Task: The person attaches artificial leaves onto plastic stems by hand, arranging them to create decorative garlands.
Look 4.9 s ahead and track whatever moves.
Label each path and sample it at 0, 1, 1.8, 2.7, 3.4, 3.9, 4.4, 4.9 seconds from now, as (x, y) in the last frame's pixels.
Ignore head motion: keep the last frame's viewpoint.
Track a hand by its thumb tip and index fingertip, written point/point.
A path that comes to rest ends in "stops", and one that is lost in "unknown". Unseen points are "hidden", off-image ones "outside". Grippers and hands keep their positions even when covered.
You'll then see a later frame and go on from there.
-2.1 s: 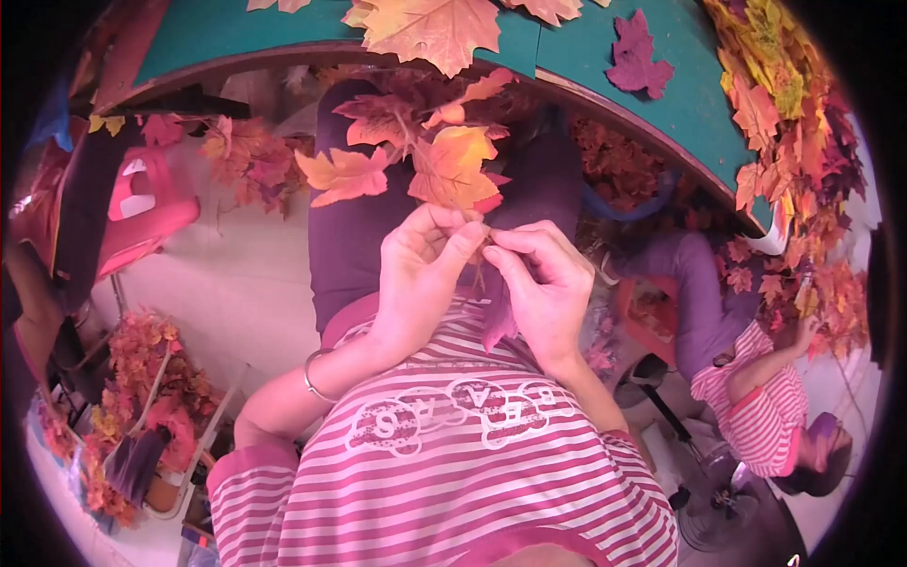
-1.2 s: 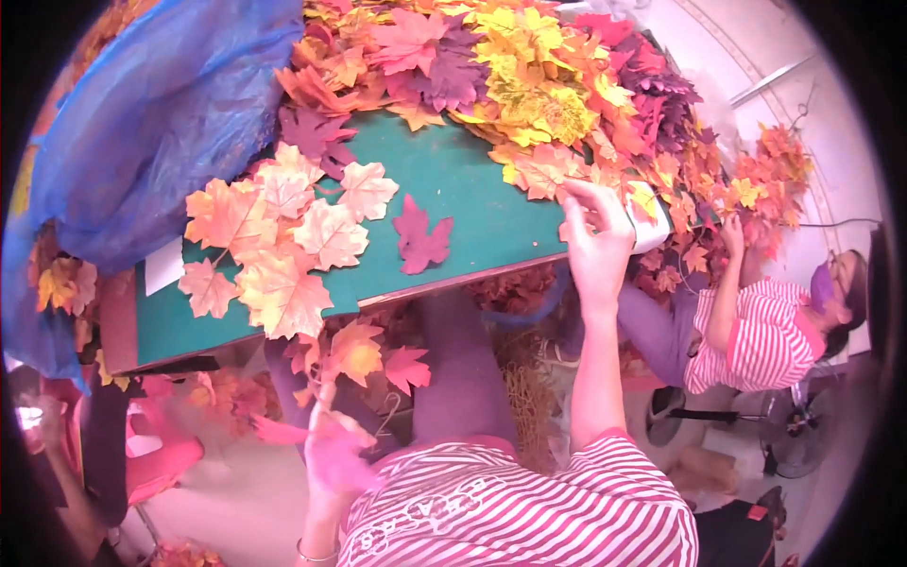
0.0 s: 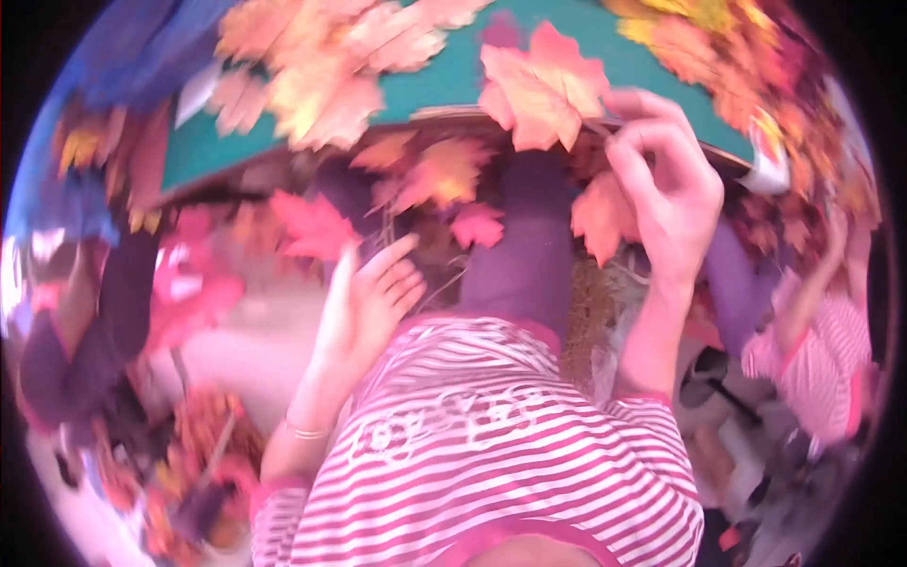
leaf garland on brown plastic stem: (404, 213) (370, 245) (384, 247) (395, 241) (339, 242) (377, 226) (368, 231) (368, 240)
purple and red leaf sprig: (315, 227) (344, 226) (404, 267) (378, 268) hidden hidden hidden hidden
speckled orange leaf sprig: (564, 120) (421, 319) (434, 330) (450, 289) (348, 248) (397, 258) (382, 243) (366, 244)
peach leaf sprig: hidden hidden hidden (258, 38) (338, 314) (402, 333) (407, 329) (423, 311)
left hand: (348, 246)/(409, 241) (387, 257)/(401, 259) (425, 314)/(422, 272) (418, 316)/(424, 302) (357, 282)/(360, 262) (361, 318)/(384, 287) (409, 284)/(409, 272) (371, 261)/(385, 254)
right hand: (608, 146)/(620, 144) (421, 287)/(423, 274) (432, 284)/(429, 277) (268, 68)/(247, 57) (332, 319)/(327, 308) (362, 293)/(370, 281) (392, 295)/(380, 283) (411, 274)/(407, 261)

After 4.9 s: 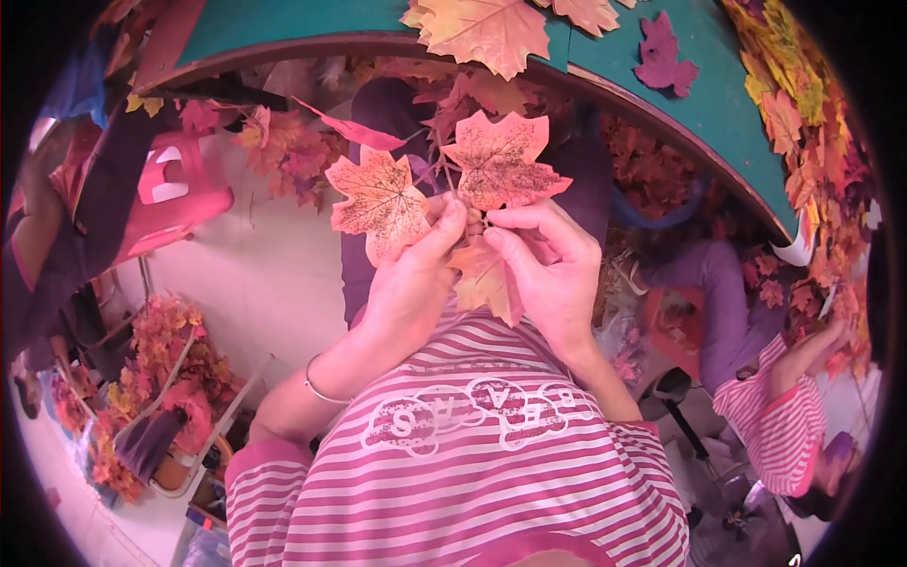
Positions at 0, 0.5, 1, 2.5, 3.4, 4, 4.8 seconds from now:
leaf garland on brown plastic stem: (451, 177) (444, 175) (484, 155) (510, 173) (489, 155) (484, 159) (493, 144)
speckled orange leaf sprig: (442, 181) (439, 184) (480, 165) hidden hidden hidden hidden
peach leaf sprig: (488, 278) (483, 272) (512, 254) hidden hidden hidden hidden
yellow leaf sprig: hidden hidden hidden hidden (781, 102) (811, 83) (539, 389)
left hand: (446, 203)/(461, 200) (444, 207)/(460, 200) (479, 211)/(499, 199) (486, 222)/(487, 225) (472, 195)/(477, 196) (466, 204)/(468, 199) (486, 183)/(493, 177)
right hand: (492, 233)/(495, 218) (489, 232)/(485, 214) (510, 205)/(511, 190) (652, 154)/(658, 143) (751, 116)/(767, 104) (795, 64)/(806, 73) (563, 381)/(577, 370)

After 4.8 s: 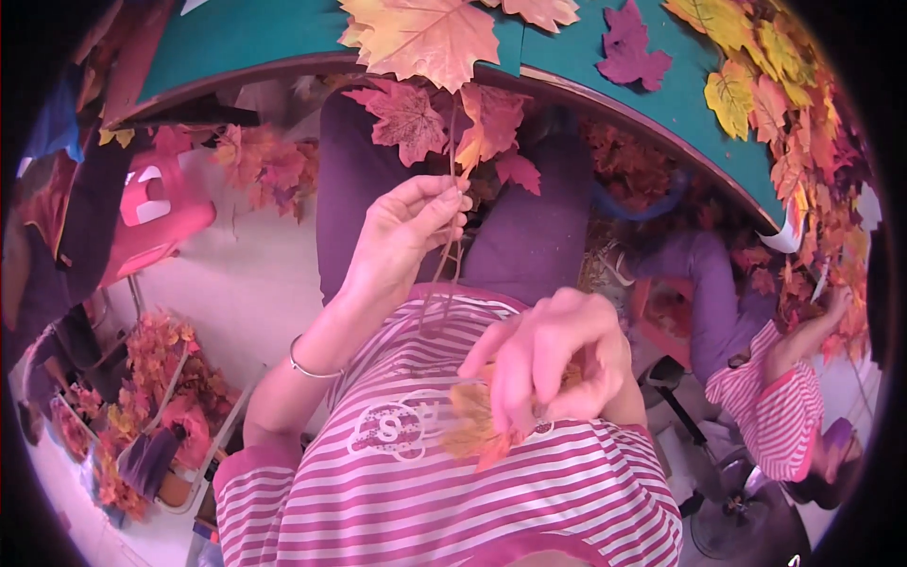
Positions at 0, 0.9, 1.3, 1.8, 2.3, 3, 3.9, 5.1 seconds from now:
leaf garland on brown plastic stem: (453, 153) (449, 162) (455, 169) (469, 174) (477, 173) (492, 166) (490, 159) (480, 169)
yellow leaf sprig: (489, 418) (493, 273) (495, 277) (511, 276) (530, 250) (546, 220) (569, 205) hidden
yellow-orange leaf sprig: hidden hidden hidden hidden hidden hidden (528, 338) (533, 268)
left hand: (449, 194)/(457, 186) (454, 202)/(471, 190) (464, 218)/(477, 211) (470, 230)/(484, 227) (458, 248)/(468, 227) (479, 226)/(486, 209) (484, 228)/(492, 214) (489, 221)/(507, 211)
right hand: (526, 398)/(541, 387) (479, 237)/(492, 215) (484, 243)/(494, 224) (490, 240)/(495, 227) (756, 144)/(762, 140) unknown

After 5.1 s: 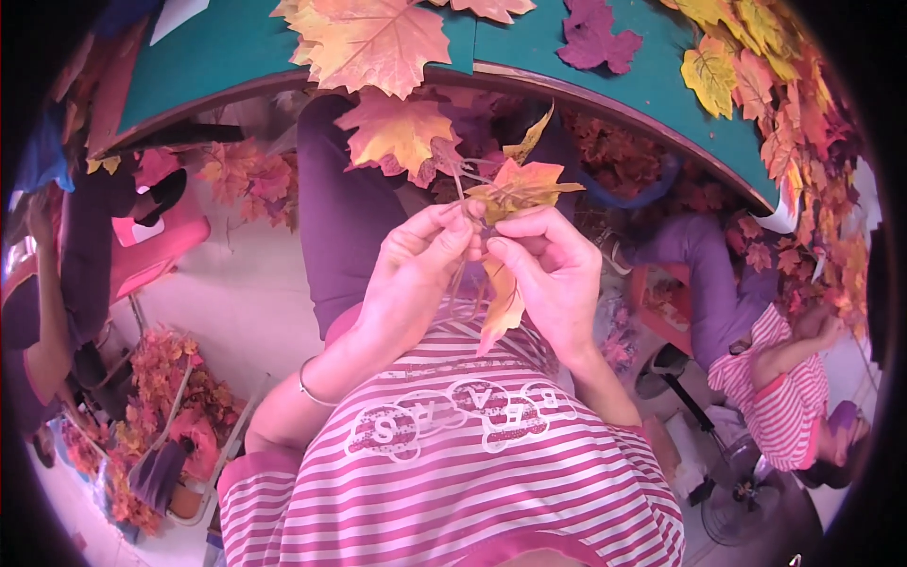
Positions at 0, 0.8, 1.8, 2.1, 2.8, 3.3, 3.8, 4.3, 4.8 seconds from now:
leaf garland on brown plastic stem: (453, 170) (455, 175) (467, 187) (465, 207) (434, 188) (429, 189) (429, 190) (428, 191) (436, 187)
yellow-orange leaf sprig: (507, 269) (508, 265) (516, 246) (512, 251) hidden hidden hidden hidden hidden
orange-red leaf sprig: (779, 142) (779, 142) (779, 142) (785, 143) (490, 328) (492, 314) (498, 311) (500, 309) (505, 305)
left hand: (464, 223)/(483, 211) (472, 237)/(486, 223) (451, 236)/(463, 246) (443, 275)/(460, 248) (457, 255)/(458, 251) (454, 249)/(461, 245) (454, 246)/(456, 243) (453, 244)/(456, 240) (466, 245)/(465, 242)
right hand: (496, 244)/(500, 228) (499, 245)/(501, 235) (794, 159)/(804, 158) (798, 136)/(798, 139) (478, 289)/(489, 270) (480, 278)/(482, 265) (481, 273)/(488, 263) (483, 269)/(490, 262) (491, 262)/(496, 257)

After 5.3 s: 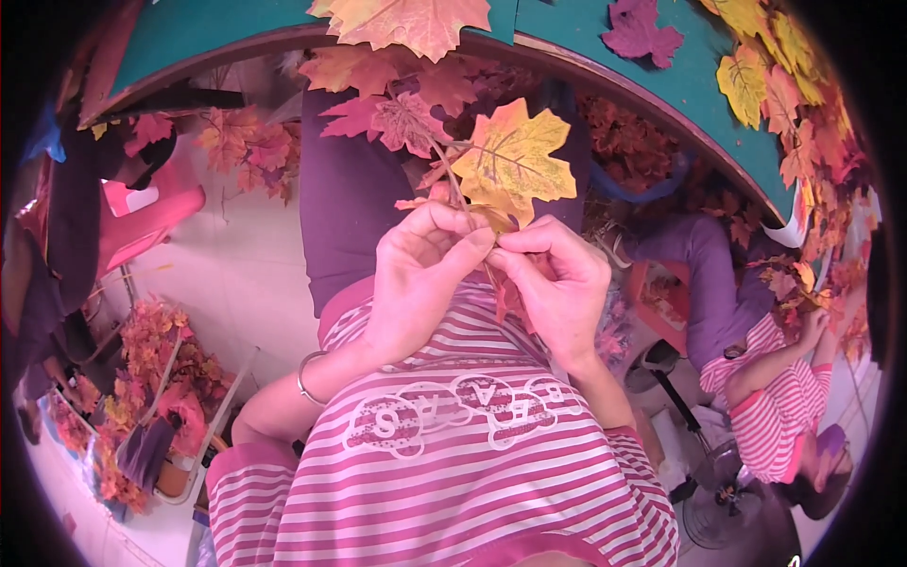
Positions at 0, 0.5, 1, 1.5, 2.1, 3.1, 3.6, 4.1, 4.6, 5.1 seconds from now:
leaf garland on brown plastic stem: (448, 164) (451, 162) (461, 155) (486, 150) (435, 181) (461, 179) (465, 158) stops
orange-red leaf sprig: (510, 292) (511, 281) (507, 275) (514, 286) (423, 171) (477, 165) hidden hidden hidden hidden
purple leaf sprig: hidden hidden hidden hidden hidden (621, 110) (502, 268) (506, 275) stops
left hand: (477, 233)/(472, 228) (476, 229)/(486, 233) (476, 221)/(492, 225) (471, 238)/(488, 219) (427, 221)/(436, 227) (432, 208)/(435, 174) (452, 202)/(464, 202) (453, 196)/(472, 191) (453, 196)/(468, 195) (464, 201)/(471, 203)
right hand: (494, 255)/(504, 245) (500, 248)/(510, 238) (505, 247)/(509, 228) (507, 226)/(507, 213) (474, 194)/(476, 168) unknown

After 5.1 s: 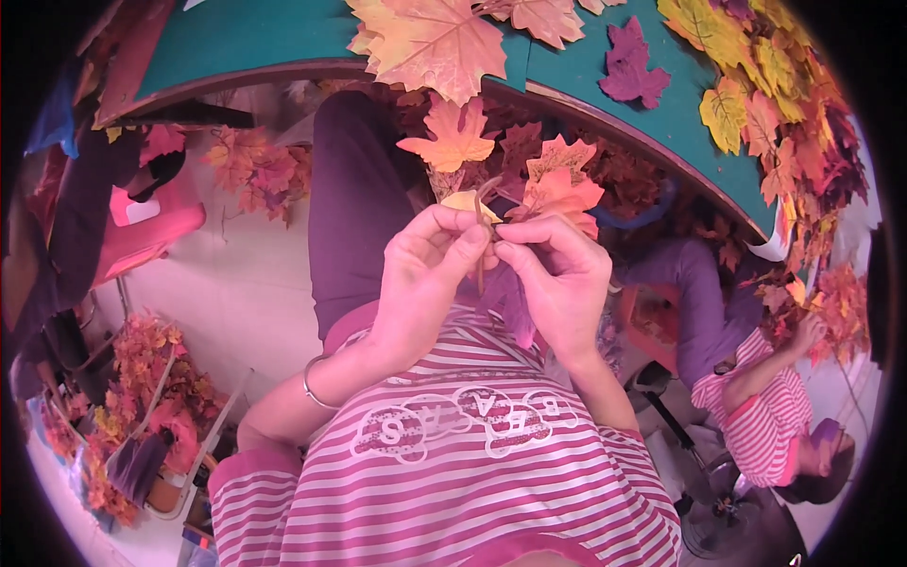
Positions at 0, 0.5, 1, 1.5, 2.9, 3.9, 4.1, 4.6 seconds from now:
leaf garland on brown plastic stem: (482, 184) (490, 184) (485, 185) (478, 190) (453, 151) (460, 184) (458, 182) (467, 192)
purple leaf sprig: (507, 298) (509, 296) (505, 299) (503, 253) hidden hidden hidden hidden
orange leaf sprig: hidden hidden hidden hidden (343, 303) (475, 304) (475, 300) (470, 276)
left hand: (477, 228)/(483, 229) (477, 229)/(488, 230) (479, 234)/(487, 236) (464, 246)/(469, 219) (435, 238)/(426, 221) (452, 229)/(462, 216) (451, 229)/(462, 215) (459, 235)/(471, 224)
right hand: (503, 245)/(506, 232) (507, 243)/(508, 233) (503, 245)/(507, 229) (507, 193)/(498, 167) (380, 329)/(365, 302) (485, 258)/(487, 245) (482, 256)/(481, 244) (486, 245)/(485, 238)

